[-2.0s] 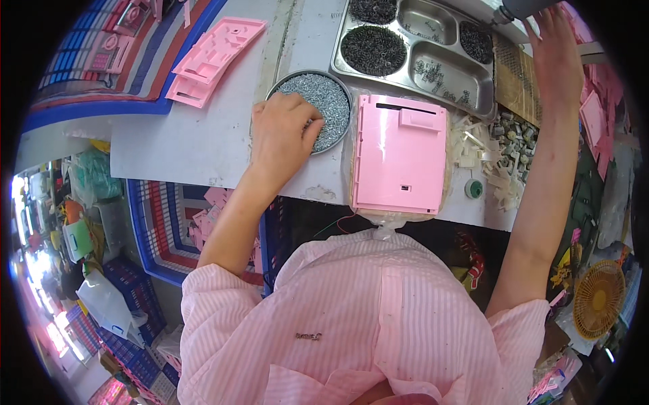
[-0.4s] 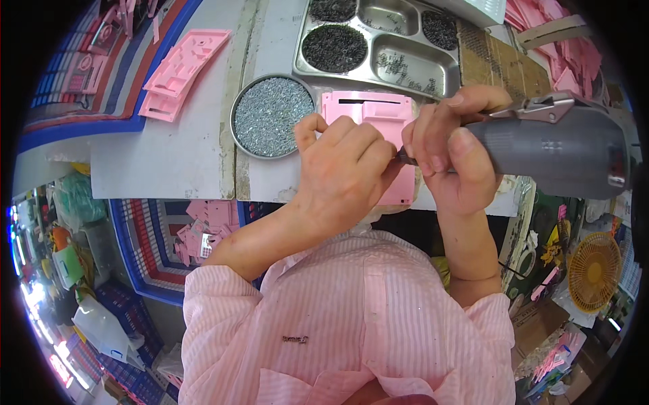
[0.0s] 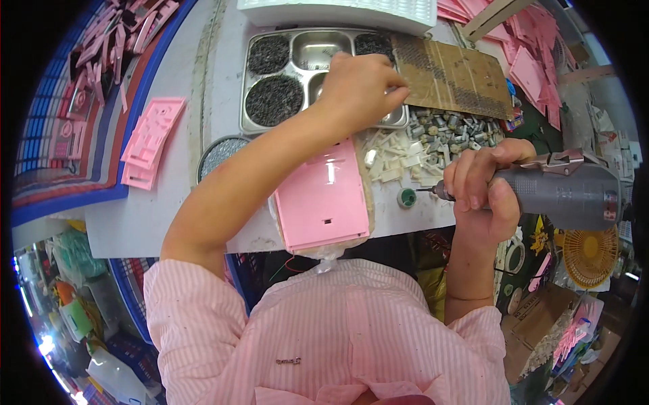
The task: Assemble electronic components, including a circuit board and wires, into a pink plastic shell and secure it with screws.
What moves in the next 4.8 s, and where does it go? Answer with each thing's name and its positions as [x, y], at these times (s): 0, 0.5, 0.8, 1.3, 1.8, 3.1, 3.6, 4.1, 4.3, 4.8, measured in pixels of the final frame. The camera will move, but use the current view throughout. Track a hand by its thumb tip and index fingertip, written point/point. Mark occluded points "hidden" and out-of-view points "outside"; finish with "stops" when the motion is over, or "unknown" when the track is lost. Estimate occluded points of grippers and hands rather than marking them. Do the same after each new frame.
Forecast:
grey electric screwdriver: [548, 192] [554, 198] [488, 219] [450, 265] [463, 254] [454, 272] [474, 204] [466, 173] [465, 169] [472, 192]
left hand: [401, 93]/[395, 89] [320, 80]/[314, 71] [232, 183]/[226, 179] [236, 171]/[233, 167] [234, 172]/[229, 171] [341, 233]/[335, 229] [338, 222]/[327, 222] [337, 222]/[333, 218] [337, 222]/[333, 218] [351, 204]/[345, 201]
right hand: [493, 187]/[497, 146] [508, 194]/[510, 152] [431, 234]/[430, 184] [381, 261]/[394, 236] [429, 266]/[424, 214] [426, 281]/[416, 223] [423, 201]/[425, 167] [401, 170]/[397, 142] [399, 169]/[397, 142] [422, 189]/[423, 151]

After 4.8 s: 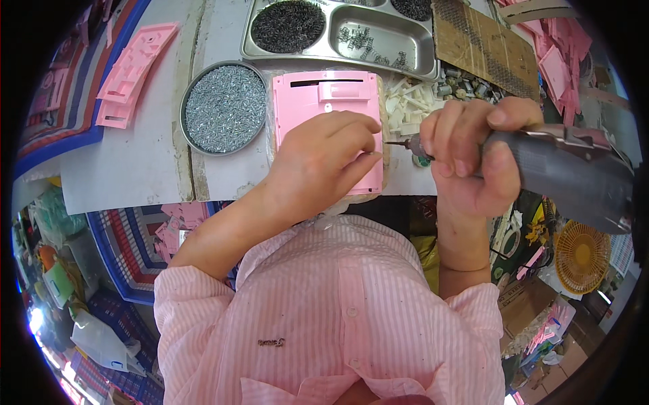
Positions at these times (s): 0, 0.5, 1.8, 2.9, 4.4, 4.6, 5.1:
grey electric screwdriver: [548, 172] [556, 199] [517, 59] outside [610, 165] [608, 188] [594, 148]
left hand: [370, 154]/[366, 148] [379, 162]/[371, 161] [281, 89]/[275, 80] [296, 133]/[289, 124] [456, 44]/[454, 38] [468, 48]/[467, 43] [324, 20]/[307, 21]
right hand: [493, 152]/[497, 109] [505, 177]/[510, 126] [451, 41]/[457, 26] [339, 36]/[300, 1] [589, 159]/[578, 120] [582, 183]/[577, 142] [568, 148]/[552, 101]

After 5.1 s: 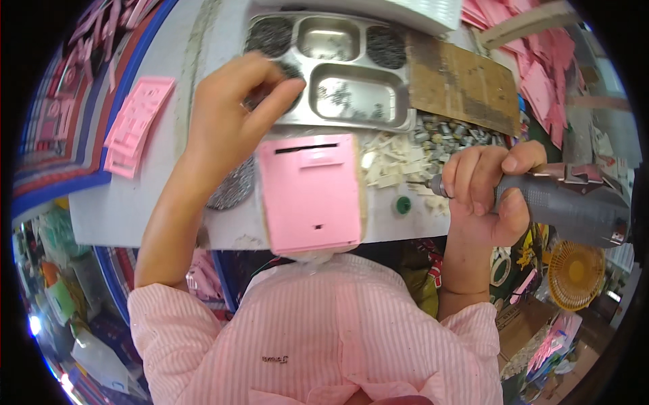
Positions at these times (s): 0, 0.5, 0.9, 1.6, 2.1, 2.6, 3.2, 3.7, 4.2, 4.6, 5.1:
grey electric screwdriver: [553, 202] [333, 82] [294, 102] [262, 171] [248, 193] [272, 294] [263, 341] [528, 259] [504, 170] [536, 168] outside
closed pink plastic shell: [311, 193] [311, 193] [311, 193] [311, 193] [311, 193] [311, 193] [317, 196] [136, 268] hidden hidden hidden
pink shell with circuit board and wires: hidden hidden hidden hidden hidden hidden hidden hidden hidden [78, 75] [133, 118]
left hand: [298, 91]/[283, 93] [241, 198]/[234, 198] [247, 188]/[238, 186] [248, 177]/[237, 165] [231, 161]/[220, 165] [280, 228]/[270, 223] [319, 164]/[318, 139] [145, 289]/[140, 281] [99, 136]/[94, 130] [102, 74]/[95, 63] [108, 127]/[86, 115]
right hand: [519, 210]/[510, 158] [251, 110]/[253, 82] [230, 123]/[245, 113] [225, 188]/[239, 157] [211, 203]/[223, 174] [235, 290]/[251, 236] [250, 297]/[262, 281] [510, 295]/[499, 219] [441, 201]/[426, 128] [483, 197]/[478, 114] [458, 172]/[515, 122]

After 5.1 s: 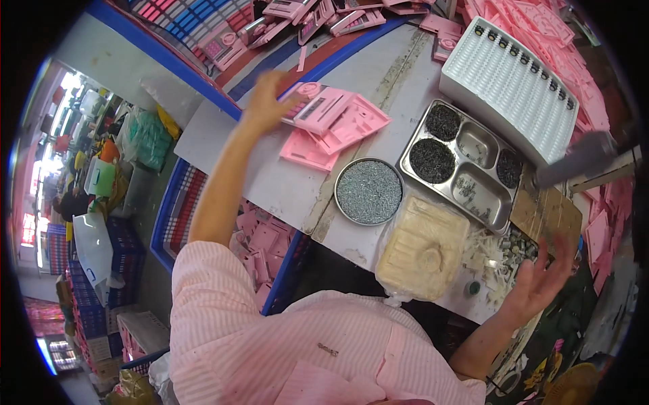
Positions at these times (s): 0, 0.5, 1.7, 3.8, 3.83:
stack of pink plastic covers: [343, 129] [354, 123] [586, 285] hidden hidden
pink shell with circuit board and wires: [316, 106] [334, 101] [268, 152] [426, 245] [426, 245]
left hand: [298, 96]/[285, 70] [315, 125]/[324, 98] [229, 149]/[255, 139] [409, 279]/[421, 273] [409, 279]/[421, 273]
right hand: [529, 261]/[567, 241] [483, 268]/[497, 247] [579, 324]/[585, 313] [417, 306]/[431, 295] [416, 305]/[429, 295]

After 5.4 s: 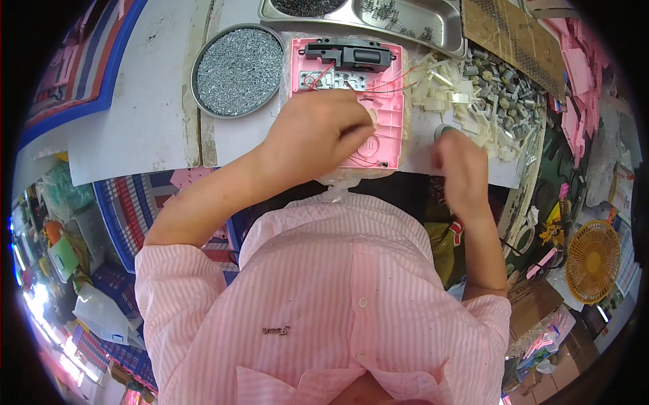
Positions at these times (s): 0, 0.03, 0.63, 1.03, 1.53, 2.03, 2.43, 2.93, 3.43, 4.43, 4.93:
left hand: [359, 136]/[369, 123] [359, 134]/[370, 120] [335, 192]/[356, 175] [330, 191]/[351, 176] [297, 176]/[291, 177] [307, 176]/[305, 161] [307, 183]/[310, 167] [302, 185]/[307, 172] [300, 181]/[301, 169] [302, 175]/[304, 161] [301, 177]/[305, 162]
right hand: [431, 147]/[437, 163] [419, 170]/[430, 178] [374, 185]/[370, 163] [367, 183]/[360, 158] [323, 180]/[318, 162] [331, 173]/[334, 158] unknown

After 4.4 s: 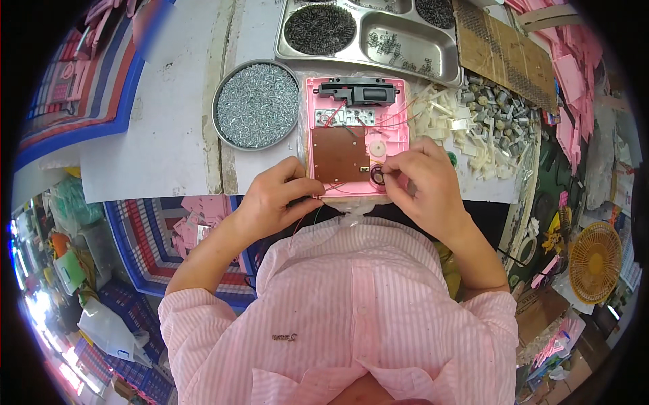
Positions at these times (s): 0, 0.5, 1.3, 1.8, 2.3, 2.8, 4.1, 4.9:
white plastic latch: hidden hidden [481, 118] [481, 114] [433, 157] [406, 173] [386, 149] [386, 149]
small metal spring: hidden hidden hidden hidden [393, 117] [379, 162] hidden hidden
left hand: [317, 204]/[319, 191] [317, 206]/[320, 192] [392, 47]/[395, 44] [403, 50]/[405, 48] [386, 109]/[388, 100] [375, 164]/[376, 150] [357, 203]/[378, 159] [358, 188]/[373, 159]
right hand: [390, 178]/[391, 169] [384, 183]/[390, 175] [473, 121]/[478, 108] [481, 123]/[482, 95] [438, 172]/[449, 147] [420, 185]/[427, 161] [475, 157]/[477, 141] [485, 303]/[501, 307]

